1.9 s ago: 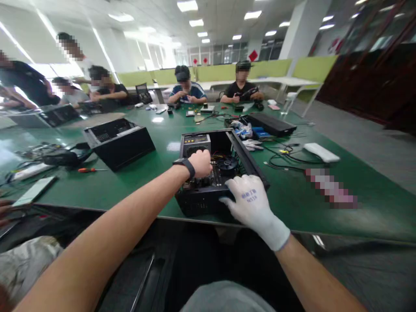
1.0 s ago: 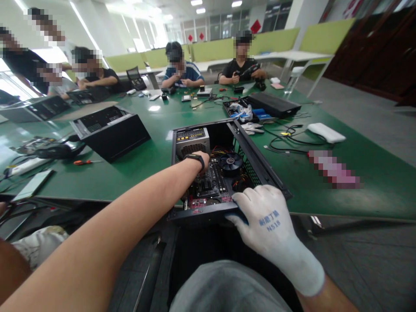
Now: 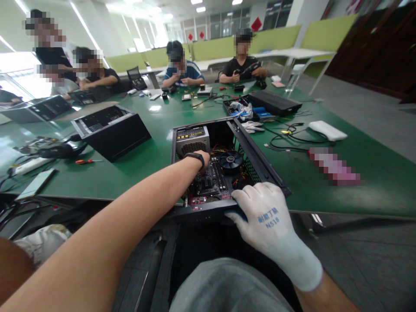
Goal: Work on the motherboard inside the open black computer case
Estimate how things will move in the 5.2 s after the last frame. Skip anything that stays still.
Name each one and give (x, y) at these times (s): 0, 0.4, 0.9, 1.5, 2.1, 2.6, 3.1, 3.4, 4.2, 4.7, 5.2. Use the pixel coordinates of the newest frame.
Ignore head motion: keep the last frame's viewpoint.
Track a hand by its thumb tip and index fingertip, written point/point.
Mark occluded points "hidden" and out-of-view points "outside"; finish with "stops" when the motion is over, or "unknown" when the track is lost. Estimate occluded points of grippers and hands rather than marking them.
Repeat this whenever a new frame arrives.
open black computer case with motherboard: (220, 171) (220, 171) (220, 171) (220, 171) (220, 171) (207, 144) (200, 123) (205, 133) (220, 172) stops
left hand: (200, 176)/(203, 166) (201, 176)/(203, 167) (201, 177)/(203, 167) (201, 178)/(202, 168) (215, 170)/(210, 161) (207, 123)/(201, 133) (196, 128)/(192, 139) (195, 130)/(192, 127) (203, 172)/(205, 169) (197, 179)/(201, 169) (198, 178)/(201, 169)
right hand: (230, 210)/(234, 198) (230, 210)/(234, 198) (230, 210)/(235, 199) (230, 211)/(234, 199) (230, 209)/(234, 198) (214, 156)/(220, 148) (205, 132)/(208, 124) (205, 148)/(212, 139) (230, 213)/(235, 202) stops

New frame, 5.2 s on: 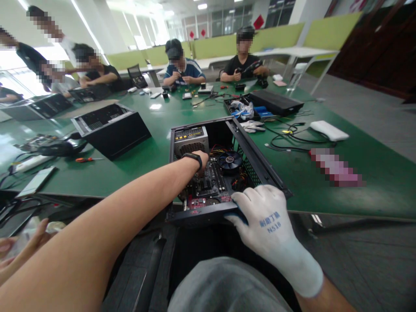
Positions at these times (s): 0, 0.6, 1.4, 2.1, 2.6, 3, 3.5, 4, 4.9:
open black computer case with motherboard: (219, 171) (219, 171) (219, 171) (219, 172) (219, 172) (219, 171) (207, 143) (199, 120) (217, 169)
right hand: (229, 213)/(233, 200) (229, 213)/(232, 200) (229, 212)/(233, 200) (228, 212)/(234, 200) (229, 212)/(234, 201) (225, 213)/(237, 204) (209, 156)/(220, 149) (206, 129)/(210, 121) (224, 210)/(231, 199)

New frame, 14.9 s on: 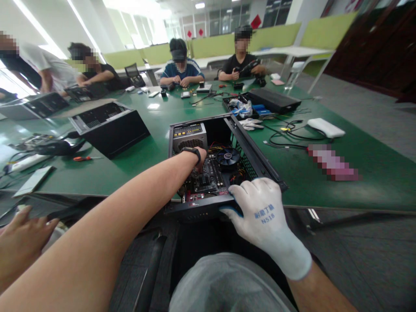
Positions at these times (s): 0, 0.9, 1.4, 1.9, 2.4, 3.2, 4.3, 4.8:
open black computer case with motherboard: (218, 167) (218, 168) (217, 168) (217, 168) (207, 147) (199, 122) (216, 167) (217, 168)
left hand: (200, 177)/(201, 164) (197, 176)/(199, 165) (202, 176)/(201, 164) (215, 158)/(206, 155) (195, 122)/(196, 131) (177, 120)/(178, 125) (197, 176)/(200, 164) (196, 176)/(200, 165)
right hand: (224, 207)/(232, 194) (224, 206)/(232, 194) (224, 206)/(232, 194) (222, 207)/(232, 195) (211, 165)/(222, 157) (201, 131)/(206, 123) (222, 208)/(231, 198) (222, 208)/(230, 198)

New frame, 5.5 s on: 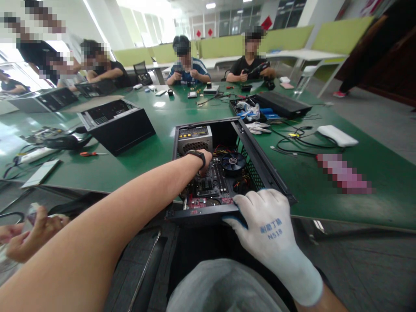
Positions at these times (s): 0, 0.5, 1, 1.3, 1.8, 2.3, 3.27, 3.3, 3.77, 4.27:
left hand: (200, 176)/(204, 167) (199, 177)/(204, 168) (198, 176)/(202, 167) (198, 176)/(202, 168) (199, 176)/(203, 167) (199, 176)/(203, 168) (199, 177)/(203, 168) (199, 177)/(203, 168) (202, 177)/(204, 169) (218, 163)/(211, 159)

